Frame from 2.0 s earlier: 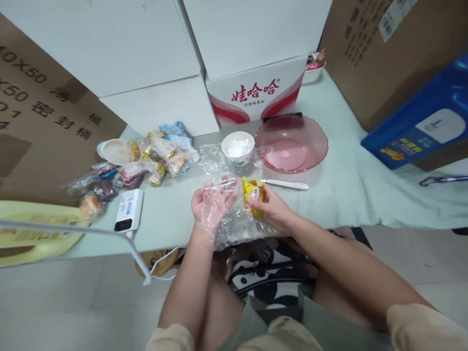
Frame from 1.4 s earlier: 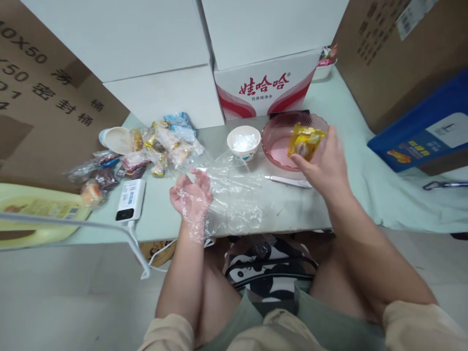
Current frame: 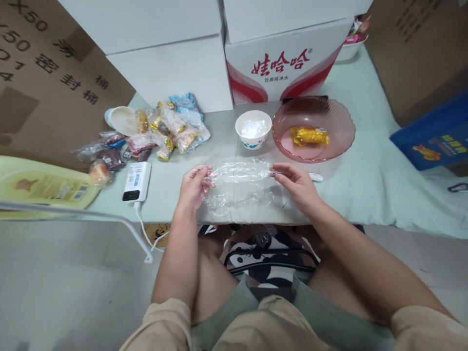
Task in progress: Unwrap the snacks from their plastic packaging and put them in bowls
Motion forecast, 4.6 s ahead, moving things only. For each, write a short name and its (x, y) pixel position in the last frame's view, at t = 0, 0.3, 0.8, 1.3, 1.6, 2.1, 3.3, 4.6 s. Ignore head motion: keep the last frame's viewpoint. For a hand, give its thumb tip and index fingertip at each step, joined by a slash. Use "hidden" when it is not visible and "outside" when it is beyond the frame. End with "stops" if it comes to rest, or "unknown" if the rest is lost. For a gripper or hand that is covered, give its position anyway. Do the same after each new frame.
clear plastic wrap: (241, 183) (243, 181) (245, 190) (255, 208) (256, 217) (242, 189) (254, 196) (254, 178)
left hand: (210, 166)/(209, 169) (209, 181)/(197, 164) (204, 185)/(200, 187) (233, 169)/(229, 172) (250, 176)/(248, 177) (226, 157)/(232, 164) (232, 171)/(240, 178) (247, 187)/(245, 166)
right hand: (274, 176)/(274, 166) (279, 185)/(280, 160) (292, 183)/(295, 187) (289, 179)/(288, 174) (253, 207)/(250, 192) (253, 197)/(262, 196) (273, 176)/(269, 179) (265, 185)/(260, 166)

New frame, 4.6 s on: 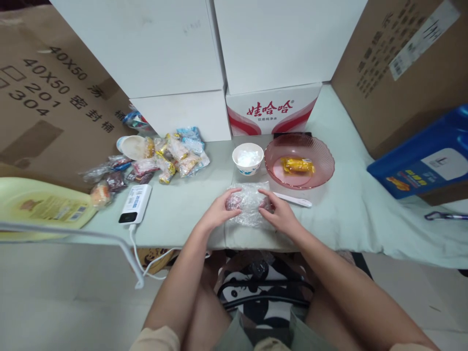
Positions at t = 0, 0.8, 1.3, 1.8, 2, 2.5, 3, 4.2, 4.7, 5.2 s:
clear plastic wrap: (249, 204) (252, 203) (249, 198) (261, 169) (241, 161) (249, 156) stops
yellow snack packet: (188, 165) (188, 165) (188, 165) (188, 165) (188, 165) (188, 165) (183, 167) (236, 188) (237, 187) (226, 185)
clear plastic wrap: (190, 164) (190, 164) (190, 164) (190, 164) (190, 164) (190, 164) (183, 166) (239, 188) (240, 184) (229, 182)
white utility knife: (292, 199) (292, 199) (292, 199) (292, 199) (292, 199) (292, 199) (292, 199) (292, 199) (278, 197) (263, 209)
left hand: (243, 211)/(242, 191) (237, 197)/(232, 187) (254, 201)/(251, 193) (241, 196)/(240, 189) (234, 197)/(234, 195) (222, 194)/(224, 197) (227, 201)/(225, 203) (243, 194)/(242, 186) (247, 194)/(236, 182) (237, 191)/(223, 179)
right hand: (260, 210)/(255, 191) (261, 205)/(264, 196) (256, 204)/(254, 202) (260, 177)/(264, 176) (247, 161)/(243, 161) (212, 154)/(214, 149) (183, 173)/(185, 157) (266, 207)/(260, 204) (284, 204)/(279, 202) (268, 213)/(264, 216)

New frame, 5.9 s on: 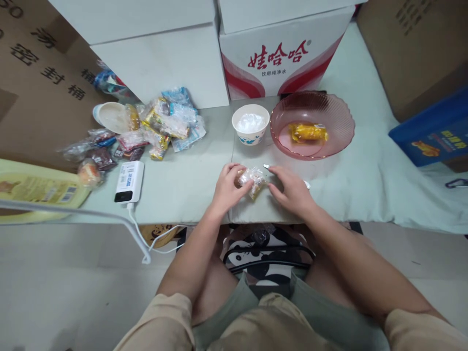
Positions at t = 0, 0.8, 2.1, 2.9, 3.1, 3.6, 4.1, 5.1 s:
yellow snack packet: (253, 182) (258, 184) (256, 183) (251, 186) (254, 189) (255, 194) (309, 112) (313, 116)
clear plastic wrap: (253, 180) (250, 182) (249, 191) (246, 197) (242, 205) (241, 202) (252, 193) (241, 202)
left hand: (250, 181)/(246, 171) (227, 174)/(222, 172) (219, 197)/(218, 204) (239, 186)/(239, 186) (238, 181)/(236, 181) (225, 175)/(224, 177) (225, 168)/(224, 173) (218, 179)/(215, 181)
right hand: (269, 184)/(265, 170) (292, 177)/(287, 177) (285, 207)/(279, 211) (265, 196)/(252, 185) (263, 193)/(255, 186) (263, 201)/(260, 196) (314, 123)/(308, 110) (271, 238)/(252, 209)

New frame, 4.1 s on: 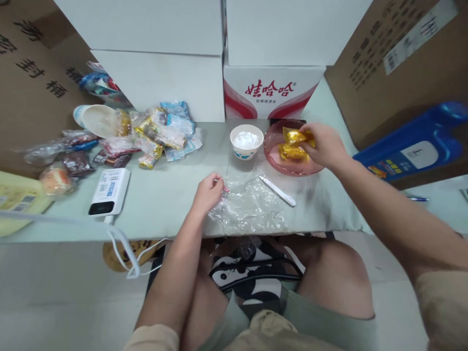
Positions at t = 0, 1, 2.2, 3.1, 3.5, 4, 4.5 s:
clear plastic wrap: (249, 206) (237, 214) (250, 201) (248, 194) (241, 204) (241, 218) (237, 226)
left hand: (224, 181)/(222, 185) (216, 191)/(212, 193) (225, 227)/(230, 210) (215, 189)/(216, 189) (205, 204)/(204, 206) (215, 209)/(213, 205) (244, 214)/(236, 203)
right hand: (301, 146)/(297, 136) (266, 251)/(248, 221) (280, 196)/(281, 199) (282, 194)/(280, 183) (277, 198)/(272, 186) (278, 219)/(260, 203) (258, 224)/(256, 224)

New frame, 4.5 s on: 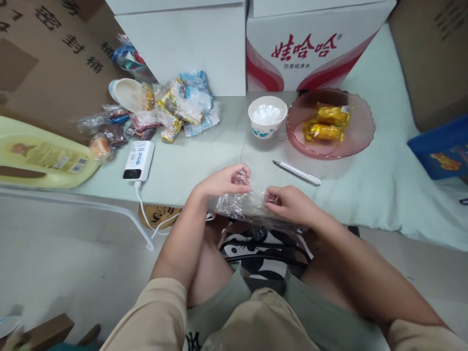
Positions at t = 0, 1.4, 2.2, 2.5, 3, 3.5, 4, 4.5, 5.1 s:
clear plastic wrap: (245, 203) (259, 179) (268, 187) (266, 192) (264, 183) (275, 174) (276, 173) (273, 169) (274, 172)
left hand: (252, 191)/(246, 180) (248, 166)/(250, 166) (254, 185)/(248, 192) (252, 171)/(254, 169) (257, 176)/(250, 154) (262, 174)/(255, 165) (259, 169)/(259, 165) (254, 168)/(248, 151) (276, 171)/(272, 173)
right hand: (267, 205)/(265, 204) (287, 175)/(296, 148) (280, 172)/(277, 154) (286, 172)/(282, 159) (288, 182)/(294, 155) (293, 173)/(305, 144) (292, 173)/(284, 169) (284, 172)/(296, 158) (280, 170)/(283, 169)

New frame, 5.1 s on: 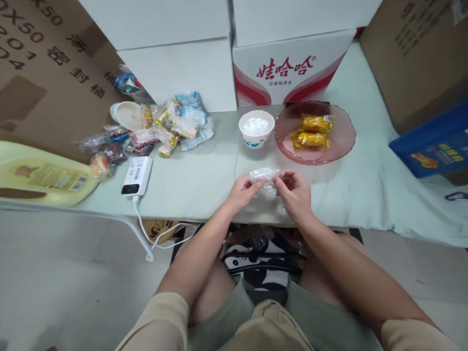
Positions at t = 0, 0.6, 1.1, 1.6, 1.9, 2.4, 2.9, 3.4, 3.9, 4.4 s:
clear plastic wrap: (265, 179) (251, 126) (251, 129) (254, 126) stops
white utility knife: (277, 183) (277, 183) (277, 183) (277, 183) (277, 183) (277, 183) (276, 179) (277, 172) (271, 169) (265, 178)
plastic-wrapped white and yellow snack: (183, 127) (183, 127) (183, 127) (183, 127) (181, 129) (250, 150) (246, 158) (240, 160) (247, 163) (225, 152)
left hand: (267, 178)/(265, 180) (247, 171)/(245, 180) (248, 174)/(246, 183) (239, 171)/(238, 178) (237, 178)/(235, 184) (240, 167)/(245, 172) (248, 166)/(240, 151) (247, 172)/(231, 147) (255, 177)/(245, 157) (238, 161)/(218, 149)
right hand: (271, 177)/(275, 176) (256, 126)/(256, 124) (249, 135)/(250, 132) unknown

